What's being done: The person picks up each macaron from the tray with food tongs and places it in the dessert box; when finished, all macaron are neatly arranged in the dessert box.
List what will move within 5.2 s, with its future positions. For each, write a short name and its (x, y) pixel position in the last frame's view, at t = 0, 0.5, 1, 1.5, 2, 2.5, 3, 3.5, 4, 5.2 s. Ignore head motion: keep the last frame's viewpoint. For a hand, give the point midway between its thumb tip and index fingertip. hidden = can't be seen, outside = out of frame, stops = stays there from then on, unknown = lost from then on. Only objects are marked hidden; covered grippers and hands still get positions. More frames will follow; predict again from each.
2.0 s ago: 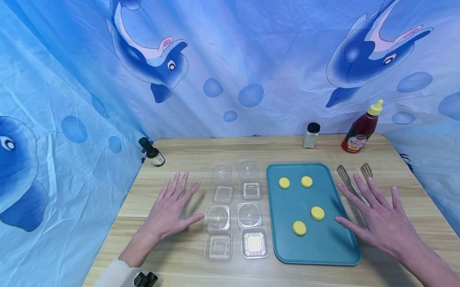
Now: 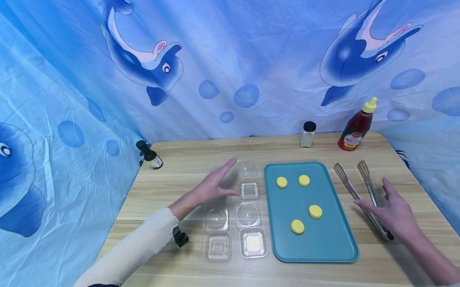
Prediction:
metal food tongs: (366, 201) (366, 201) (367, 201) (365, 198) (365, 189) (353, 178) (341, 190) (334, 190) (333, 190) (301, 184)
yellow macaron: (304, 180) (304, 180) (304, 180) (304, 180) (304, 180) (304, 180) (304, 180) (304, 180) (304, 180) (271, 175)
left hand: (233, 176) (240, 184) (242, 187) stops
right hand: (373, 189) (369, 191) (366, 194) (365, 195) (365, 189) (352, 186) (341, 195) (338, 196) (337, 196) (303, 186)

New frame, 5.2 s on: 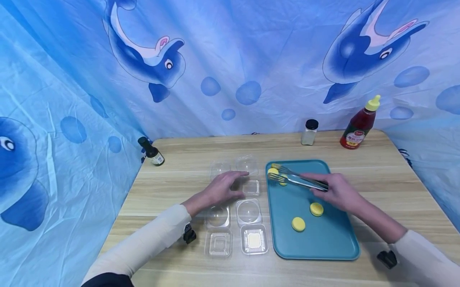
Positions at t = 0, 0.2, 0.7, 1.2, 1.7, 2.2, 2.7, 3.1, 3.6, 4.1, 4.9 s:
metal food tongs: (306, 182) (293, 184) (282, 185) (278, 185) (276, 185) (275, 185) (277, 185) (295, 179) (313, 183) (314, 184) (313, 187)
yellow macaron: (273, 173) (262, 179) (252, 183) (250, 184) stops
right hand: (305, 184) (292, 188) (280, 188) (276, 187) (275, 187) (272, 188) (277, 187) (295, 183) (313, 185) (315, 188) (313, 191)

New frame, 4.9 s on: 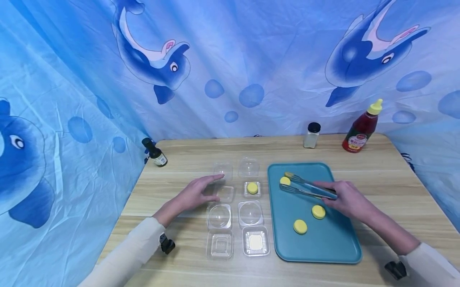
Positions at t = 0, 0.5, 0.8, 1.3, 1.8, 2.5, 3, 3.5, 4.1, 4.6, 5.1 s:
metal food tongs: (316, 189) (315, 189) (315, 189) (315, 186) (306, 179) (272, 175) (253, 183) (249, 187) (247, 189) (249, 189) (275, 179)
yellow macaron: (285, 183) (285, 183) (285, 182) (285, 180) (275, 173) (243, 173) (225, 186) (223, 190) stops
right hand: (315, 193) (316, 192) (316, 192) (316, 189) (307, 182) (272, 178) (251, 186) (248, 189) (243, 192) (247, 189) (272, 182)

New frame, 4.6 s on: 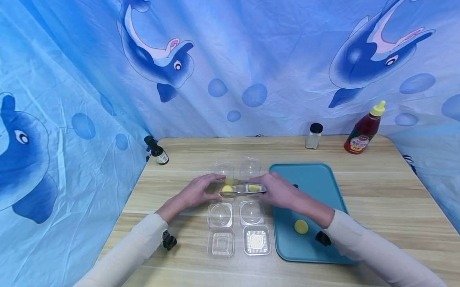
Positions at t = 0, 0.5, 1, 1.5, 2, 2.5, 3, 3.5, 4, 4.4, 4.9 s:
metal food tongs: (251, 188) (278, 179) (314, 191) (331, 207) (337, 223) (341, 229) (341, 229) (340, 229) (333, 227) (315, 230) (298, 234)
yellow macaron: (301, 227) (301, 227) (301, 227) (301, 227) (301, 227) (301, 227) (302, 227) (301, 227) (293, 227) (275, 233) (259, 239)
left hand: (219, 190) (219, 190) (219, 190) (228, 191) (248, 226) (252, 241) stops
right hand: (250, 188) (275, 182) (313, 195) (330, 211) (336, 227) (339, 233) (339, 234) (338, 234) (333, 232) (314, 234) (295, 236)

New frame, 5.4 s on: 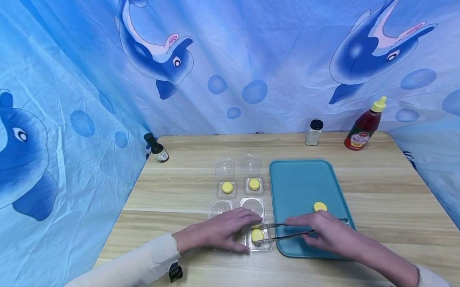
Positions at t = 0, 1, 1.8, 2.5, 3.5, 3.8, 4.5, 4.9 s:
metal food tongs: (295, 230) (294, 230) (310, 223) (340, 214) (356, 213) stops
left hand: (252, 238) (253, 238) (252, 237) (237, 225) (223, 237) (221, 241) stops
right hand: (289, 232) (289, 232) (305, 227) (335, 217) (357, 218) (360, 220) stops

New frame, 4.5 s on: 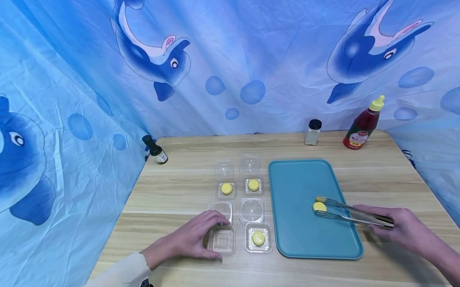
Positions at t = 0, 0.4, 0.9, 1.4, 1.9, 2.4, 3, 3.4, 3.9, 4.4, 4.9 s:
metal food tongs: (359, 215) (358, 215) (357, 215) (354, 212) (325, 213) (280, 225) (257, 229) stops
yellow macaron: (320, 208) (319, 208) (319, 208) (315, 207) (287, 212) (242, 232) (223, 238) stops
right hand: (361, 222) (360, 221) (359, 222) (356, 218) (326, 218) (277, 228) (253, 231) (250, 231) (249, 232) stops

